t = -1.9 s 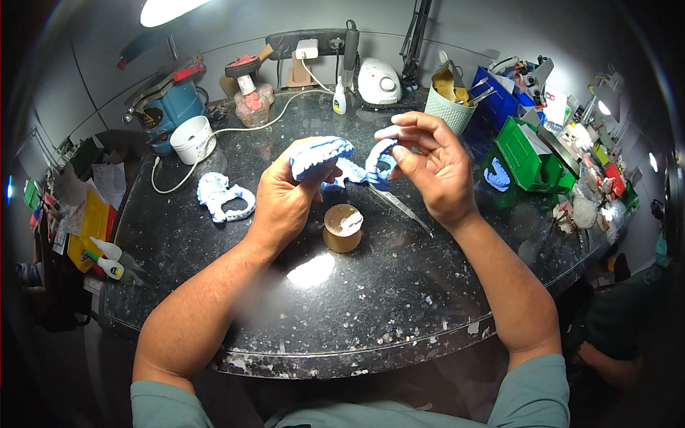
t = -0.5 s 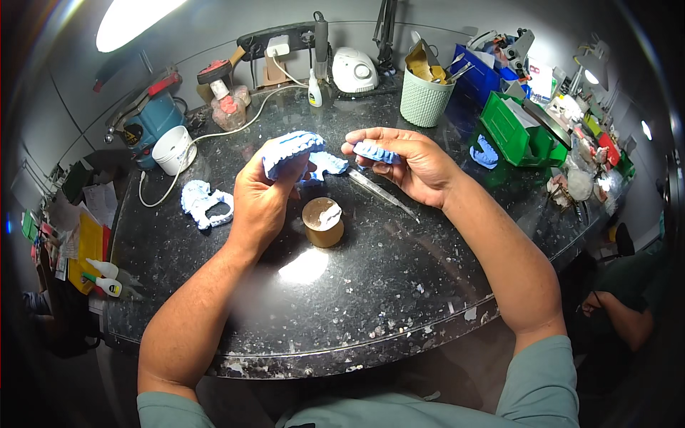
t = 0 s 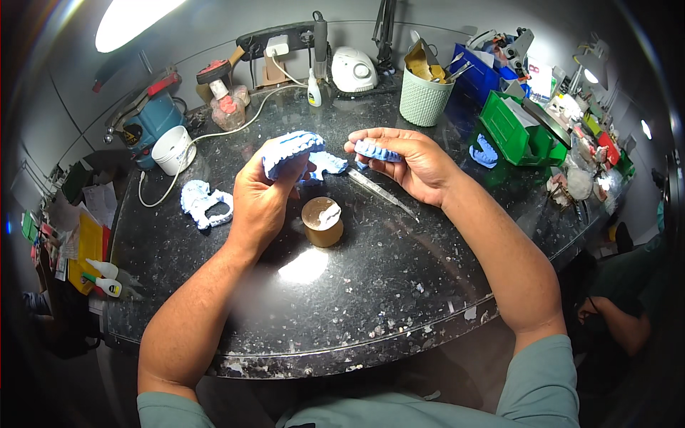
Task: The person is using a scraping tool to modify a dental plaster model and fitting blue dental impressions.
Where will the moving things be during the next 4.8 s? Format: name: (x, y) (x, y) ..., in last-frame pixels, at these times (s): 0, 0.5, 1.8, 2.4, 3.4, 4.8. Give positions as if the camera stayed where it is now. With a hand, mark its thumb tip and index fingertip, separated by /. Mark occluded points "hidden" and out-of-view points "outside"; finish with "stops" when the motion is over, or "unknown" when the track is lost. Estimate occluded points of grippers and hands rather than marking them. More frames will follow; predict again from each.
large blue dental model: hidden (292, 150) (268, 150) (328, 166) (430, 133) (430, 134)
small blue dental arch: (377, 151) (373, 151) (393, 138) hidden (393, 140) (393, 140)
flat-handled metal scalpel: (381, 193) (381, 193) (381, 193) (381, 193) (381, 193) (483, 88)
right hand: (372, 135)/(355, 138) (376, 134)/(361, 131) (404, 136)/(409, 133) (356, 162)/(350, 133) (428, 112)/(442, 110) (484, 75)/(483, 80)

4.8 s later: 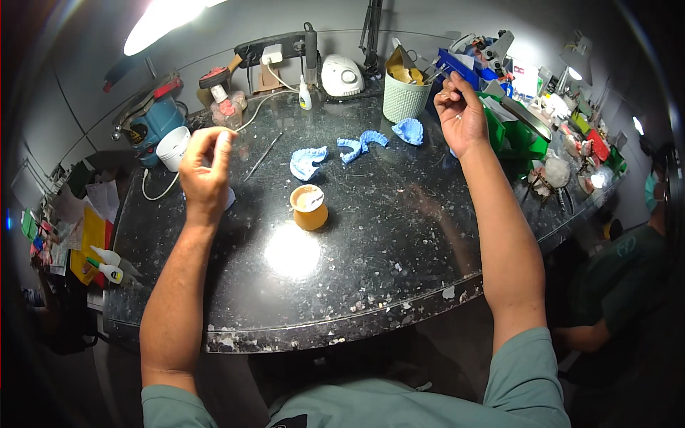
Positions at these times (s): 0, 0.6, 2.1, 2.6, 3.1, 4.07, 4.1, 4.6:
pale blue plaster teeth arch: (212, 199) (212, 199) (250, 177) (258, 205) (254, 218) (260, 226) stops
flat-handled metal scalpel: (454, 86) (481, 81) (391, 141) (340, 229) (332, 234) (334, 255) (335, 254) (336, 248)
left hand: (225, 136)/(229, 136) (121, 133)/(133, 153) (242, 147)/(255, 153) (263, 156)/(279, 183) (263, 164)/(287, 195) (265, 161)/(310, 198) stops
right hand: (457, 74)/(457, 79) (486, 73)/(490, 82) (352, 128)/(340, 115) (303, 229)/(291, 215) (298, 226)/(284, 205) (306, 249)/(290, 227) (307, 248)/(290, 226) (304, 242)/(290, 221)

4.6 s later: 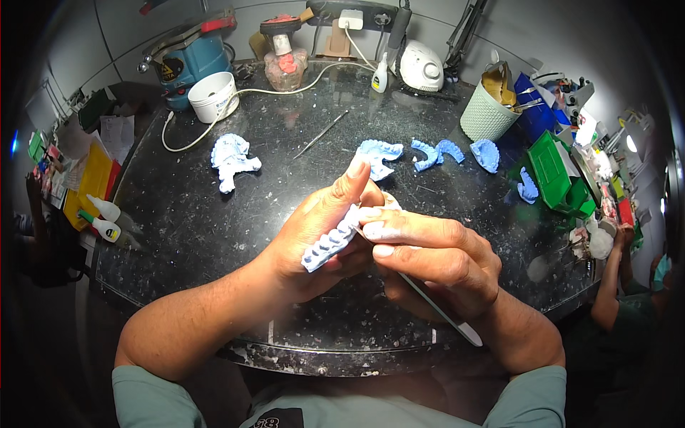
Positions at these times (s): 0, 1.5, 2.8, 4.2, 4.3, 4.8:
pale blue plaster teeth arch: (331, 242) (325, 230) (343, 231) (349, 261) stops
flat-handled metal scalpel: (424, 294) (462, 214) (446, 166) (434, 186) (440, 180) (439, 179)
left hand: (348, 151)/(392, 218) (336, 142)/(363, 200) (364, 162)/(362, 203) (385, 239)/(356, 206) stops
right hand: (378, 272)/(381, 251) (409, 223)/(414, 194) (411, 169)/(398, 186) (388, 200)/(388, 195) (389, 199)/(388, 193) (392, 194)/(389, 192)

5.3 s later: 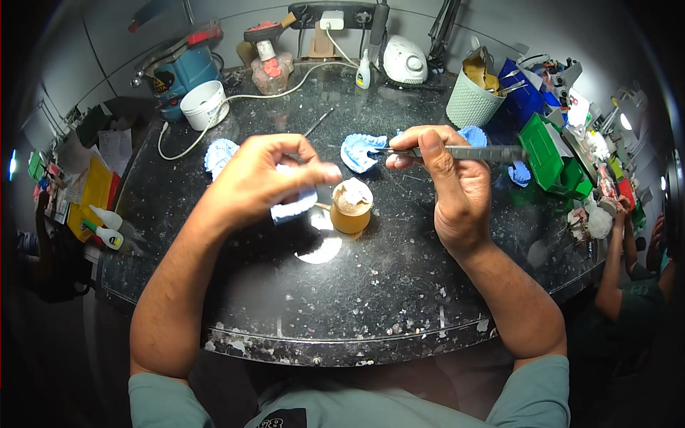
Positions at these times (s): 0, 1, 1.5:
pale blue plaster teeth arch: (294, 203) (333, 232) (332, 233)
flat-handled metal scalpel: (455, 153) (396, 269) (399, 271)
left hand: (331, 173)/(316, 166) (346, 187)/(365, 182) (353, 201)/(372, 189)
right hand: (426, 140)/(399, 147) (354, 259)/(362, 235) (358, 256)/(361, 244)

